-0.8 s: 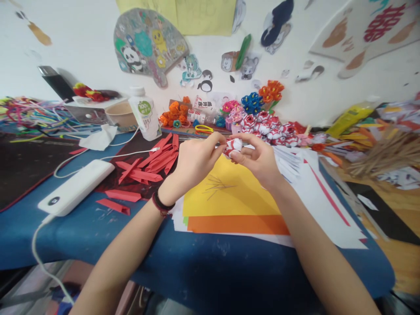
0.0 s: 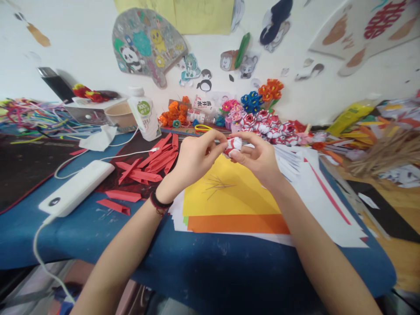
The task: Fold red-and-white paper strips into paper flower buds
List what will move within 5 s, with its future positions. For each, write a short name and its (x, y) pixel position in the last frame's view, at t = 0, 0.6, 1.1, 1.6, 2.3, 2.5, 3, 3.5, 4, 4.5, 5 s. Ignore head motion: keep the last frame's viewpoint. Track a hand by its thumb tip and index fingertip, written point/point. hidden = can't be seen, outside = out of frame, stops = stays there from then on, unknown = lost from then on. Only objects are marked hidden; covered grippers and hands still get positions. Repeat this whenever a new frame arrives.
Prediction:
left hand: (226, 144)/(224, 145) (225, 145)/(223, 144) (225, 150)/(226, 149) (231, 152)/(225, 155) (229, 150)/(227, 151) (231, 151)/(228, 153) (227, 138)/(223, 146) (229, 145)/(224, 145) (228, 146)/(226, 149) (225, 147)/(223, 150) (224, 143)/(223, 145)
right hand: (230, 155)/(231, 138) (231, 155)/(231, 138) (230, 157)/(231, 140) (230, 157)/(229, 141) (243, 143)/(231, 133) (243, 146)/(231, 135) (245, 141)/(234, 130) (237, 149)/(232, 128) (235, 151)/(233, 127) (235, 153)/(232, 130) (240, 151)/(234, 127)

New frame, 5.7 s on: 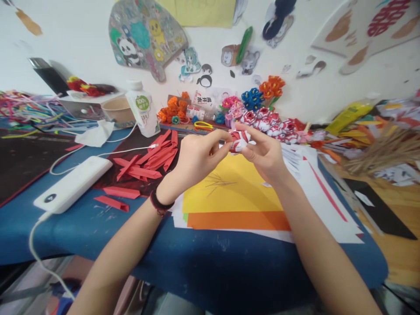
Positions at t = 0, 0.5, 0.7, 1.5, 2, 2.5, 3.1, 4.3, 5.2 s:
red-and-white paper flower bud: (240, 141) (241, 142) (240, 143) (237, 147) (236, 148) (235, 148) (235, 146) (235, 147) (238, 146)
left hand: (230, 144)/(230, 144) (235, 145)/(234, 145) (233, 145)/(232, 147) (237, 152)/(233, 154) (235, 153)/(230, 158) (229, 149)/(229, 153) (231, 151)/(231, 155) (228, 148)/(228, 150) (230, 146)/(224, 146)
right hand: (241, 149)/(237, 125) (241, 149)/(236, 126) (240, 151)/(234, 127) (239, 155)/(231, 132) (237, 157)/(229, 134) (237, 155)/(229, 133) (232, 155)/(227, 133) stops

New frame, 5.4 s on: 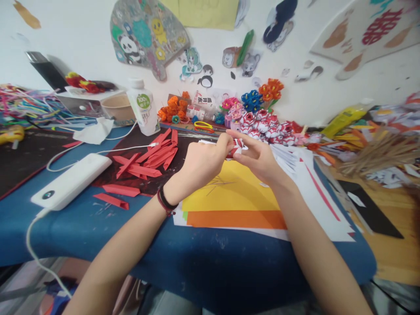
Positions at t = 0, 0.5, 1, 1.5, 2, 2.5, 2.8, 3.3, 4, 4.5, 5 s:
left hand: (230, 145)/(222, 145) (231, 144)/(227, 145) (227, 139)/(227, 139) (225, 143)/(224, 144) (226, 147)/(224, 150) (225, 151)/(224, 154) (226, 149)/(223, 152) (221, 150)/(220, 152) (221, 150)/(218, 155) (226, 143)/(224, 148) (227, 145)/(225, 149)
right hand: (232, 156)/(228, 132) (234, 154)/(228, 134) (243, 149)/(237, 121) (231, 160)/(237, 123) (228, 158)/(239, 120) (237, 146)/(229, 134) (233, 151)/(228, 137) (228, 152)/(227, 139) (227, 154)/(226, 140) (236, 147)/(229, 134) (236, 148)/(230, 134)

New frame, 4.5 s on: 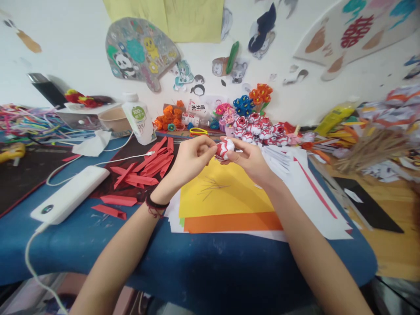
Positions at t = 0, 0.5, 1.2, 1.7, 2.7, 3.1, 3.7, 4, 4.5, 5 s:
red-and-white paper flower bud: (225, 150) (225, 151) (225, 151) (222, 149) (220, 159) (221, 159) (221, 156) stops
left hand: (217, 149)/(215, 153) (218, 151)/(217, 154) (218, 151)/(216, 155) (220, 148)/(215, 153) (215, 159)/(212, 159) (216, 160)/(212, 161) (216, 158)/(210, 160) (215, 156)/(210, 159) (217, 154)/(211, 159) (213, 153)/(209, 157)
right hand: (225, 152)/(220, 140) (226, 154)/(220, 140) (223, 155)/(218, 142) (222, 149)/(216, 141) (215, 165)/(210, 146) stops

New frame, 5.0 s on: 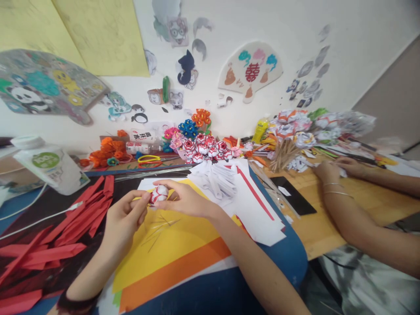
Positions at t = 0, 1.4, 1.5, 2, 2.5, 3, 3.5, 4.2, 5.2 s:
red-and-white paper flower bud: (159, 196) (178, 170) (185, 166) (188, 169) (178, 176) (177, 178) (175, 178) (173, 182) (174, 181)
left hand: (150, 194)/(150, 197) (160, 178)/(159, 179) (167, 171)/(165, 172) (171, 185)/(175, 177) (175, 186)/(175, 183) (170, 185)/(172, 185) (167, 183)/(170, 183) (163, 185)/(164, 190) (166, 184)/(167, 186)
right hand: (151, 208)/(152, 184) (184, 159)/(170, 158) (191, 154)/(175, 157) (192, 158)/(178, 157) (180, 163)/(169, 164) (178, 166)/(169, 168) (177, 171)/(168, 168) (172, 177)/(169, 173) (178, 173)/(170, 173)

